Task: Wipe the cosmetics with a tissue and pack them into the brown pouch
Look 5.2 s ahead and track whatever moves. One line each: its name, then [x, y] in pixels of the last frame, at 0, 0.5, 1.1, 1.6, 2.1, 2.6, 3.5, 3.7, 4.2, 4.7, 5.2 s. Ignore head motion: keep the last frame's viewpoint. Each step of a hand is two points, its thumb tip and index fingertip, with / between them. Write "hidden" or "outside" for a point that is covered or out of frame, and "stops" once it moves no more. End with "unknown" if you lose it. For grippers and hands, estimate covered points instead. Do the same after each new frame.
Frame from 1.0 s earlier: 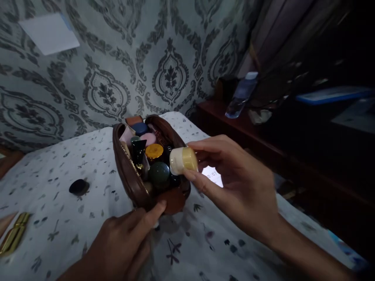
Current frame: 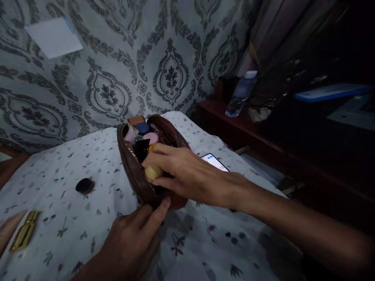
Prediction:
small cream jar with yellow lid: [154, 173] [153, 177] [152, 181] [152, 181] [152, 181] hidden hidden hidden hidden hidden hidden
small jar with black lid: [85, 187] [85, 187] [85, 187] [85, 187] [95, 201] [105, 217] [119, 211] [117, 208] [112, 209] [108, 216] [105, 224]
white tissue: hidden hidden hidden hidden hidden [82, 230] [79, 234] [76, 236] [68, 241] [64, 255] [58, 255]
left hand: [153, 223]/[170, 199] [152, 223]/[170, 199] [145, 228]/[162, 204] [86, 179]/[87, 171] [91, 196]/[95, 196] [72, 232]/[76, 240] [70, 248]/[86, 227] [75, 241]/[87, 222] [76, 238]/[80, 230] [59, 243]/[74, 235] [62, 241]/[69, 241]
right hand: [158, 176]/[153, 176] [156, 179]/[154, 181] [162, 174]/[159, 184] [182, 222]/[167, 210] [144, 261]/[134, 246] [52, 278]/[77, 244] [66, 263]/[91, 206] [64, 264]/[91, 205] [70, 255]/[89, 213] [55, 276]/[83, 223] [61, 278]/[79, 231]

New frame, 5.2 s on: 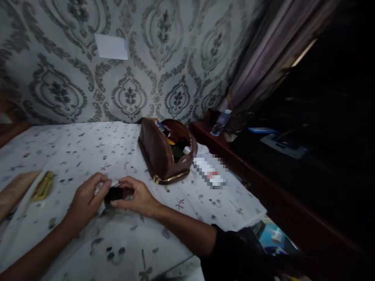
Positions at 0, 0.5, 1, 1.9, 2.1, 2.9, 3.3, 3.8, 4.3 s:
small jar with black lid: [115, 194] [115, 194] [113, 195] [117, 193] [116, 194] [119, 193] [118, 193] [122, 191] [118, 192]
white tissue: [103, 193] [100, 191] [100, 192] [111, 190] [91, 198] [109, 190] [106, 189] [114, 192] [108, 190]
left hand: [110, 182]/[107, 187] [104, 176]/[100, 181] [105, 178]/[105, 181] [106, 196]/[114, 190] [103, 193]/[109, 191] [104, 195]/[113, 189] [104, 193]/[112, 187] [111, 202]/[122, 194] [104, 194]/[113, 188]
right hand: [109, 206]/[113, 184] [111, 199]/[111, 185] [112, 206]/[114, 189] [115, 203]/[113, 189] [117, 203]/[114, 189] [115, 203]/[113, 187] [118, 202]/[113, 187] [118, 200]/[115, 187] [116, 202]/[115, 188]

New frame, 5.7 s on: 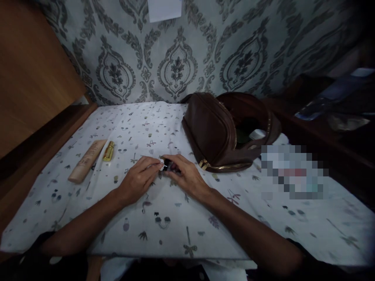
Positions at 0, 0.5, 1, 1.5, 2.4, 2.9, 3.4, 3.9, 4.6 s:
small jar with black lid: [166, 164] [168, 162] [167, 159] [158, 169] [164, 171] [165, 169] [172, 167] [167, 169] [168, 167]
white tissue: [161, 165] [161, 164] [160, 166] [146, 165] [150, 168] [149, 163] [167, 172] [158, 168] [163, 176]
left hand: [157, 171]/[167, 165] [158, 171]/[169, 163] [157, 168]/[163, 166] [152, 163]/[152, 162] [153, 173]/[160, 162] [150, 165]/[155, 159] [156, 177]/[169, 176] [152, 171]/[162, 164] [159, 177]/[168, 175]
right hand: [166, 171]/[161, 156] [167, 169]/[164, 155] [166, 166]/[166, 155] [166, 168]/[160, 162] [163, 178]/[161, 156] [164, 178]/[162, 163] [167, 174]/[164, 161] [166, 177]/[163, 164] [167, 178]/[166, 157]

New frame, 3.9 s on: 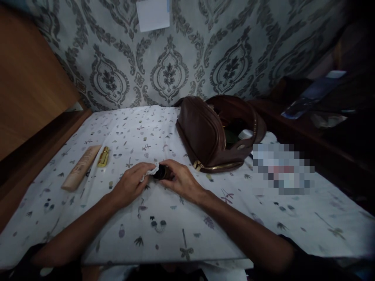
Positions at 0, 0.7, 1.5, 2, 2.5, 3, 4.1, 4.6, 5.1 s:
small jar with black lid: [162, 172] [163, 170] [159, 173] [164, 168] [164, 167] [160, 170] [256, 128] [243, 134] [228, 134]
white tissue: [152, 171] [158, 178] [145, 176] [147, 176] [149, 177] [144, 175] [226, 145] [220, 145] [218, 145]
left hand: [147, 174]/[157, 167] [153, 181]/[163, 178] [151, 168]/[150, 173] [153, 175]/[147, 182] [155, 177]/[157, 174] [150, 167]/[148, 174] [217, 143]/[236, 126] [214, 144]/[226, 133] [210, 145]/[229, 131]
right hand: [162, 180]/[158, 167] [162, 181]/[160, 160] [154, 186]/[157, 156] [156, 178]/[160, 159] [158, 178]/[159, 161] [157, 181]/[156, 161] [256, 134]/[255, 119] [244, 145]/[235, 130] [230, 142]/[221, 133]

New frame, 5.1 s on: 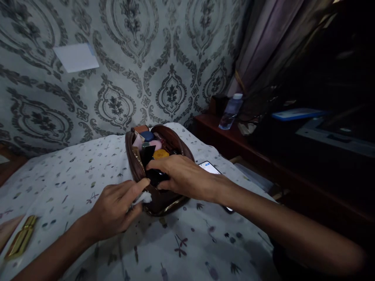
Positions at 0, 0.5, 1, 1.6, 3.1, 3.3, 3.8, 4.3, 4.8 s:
left hand: [138, 198]/[151, 179] [139, 197]/[153, 179] [139, 198]/[154, 179] [140, 198]/[152, 180] [140, 200]/[154, 179] [140, 200]/[154, 180] [140, 200]/[155, 178] [141, 200]/[156, 177] [141, 200]/[158, 176]
right hand: [160, 185]/[150, 178] [162, 186]/[149, 178] [164, 188]/[151, 175] [163, 190]/[151, 177] [162, 191]/[153, 184] [164, 190]/[146, 177] [165, 191]/[153, 179] [168, 186]/[164, 178] [167, 188]/[159, 179]

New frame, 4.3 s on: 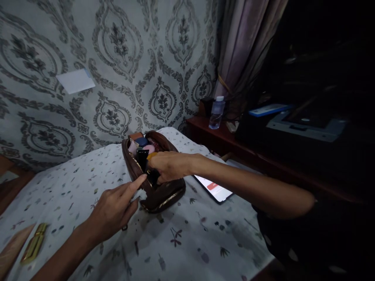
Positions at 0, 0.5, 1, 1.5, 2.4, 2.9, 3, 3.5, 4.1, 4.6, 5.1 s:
white tissue: [140, 195] [140, 195] [140, 196] [141, 195] [141, 196] [141, 195] [141, 197] [156, 180] [159, 184] [152, 175] [87, 210]
left hand: [135, 196]/[147, 175] [136, 195]/[148, 173] [135, 196]/[146, 175] [135, 196]/[146, 175] [136, 197]/[146, 177] [136, 196]/[145, 179] [136, 197]/[146, 180] [155, 181]/[150, 180] [154, 189]/[150, 189] [152, 173]/[154, 170] [90, 211]/[94, 207]
right hand: [159, 183]/[156, 176] [158, 184]/[152, 178] [159, 184]/[154, 181] [155, 187]/[158, 185] [162, 187]/[152, 182] [161, 183]/[154, 184] [159, 185]/[156, 186] [158, 184]/[151, 177] [165, 175]/[154, 177] [165, 169]/[156, 174] [153, 179]/[147, 182]

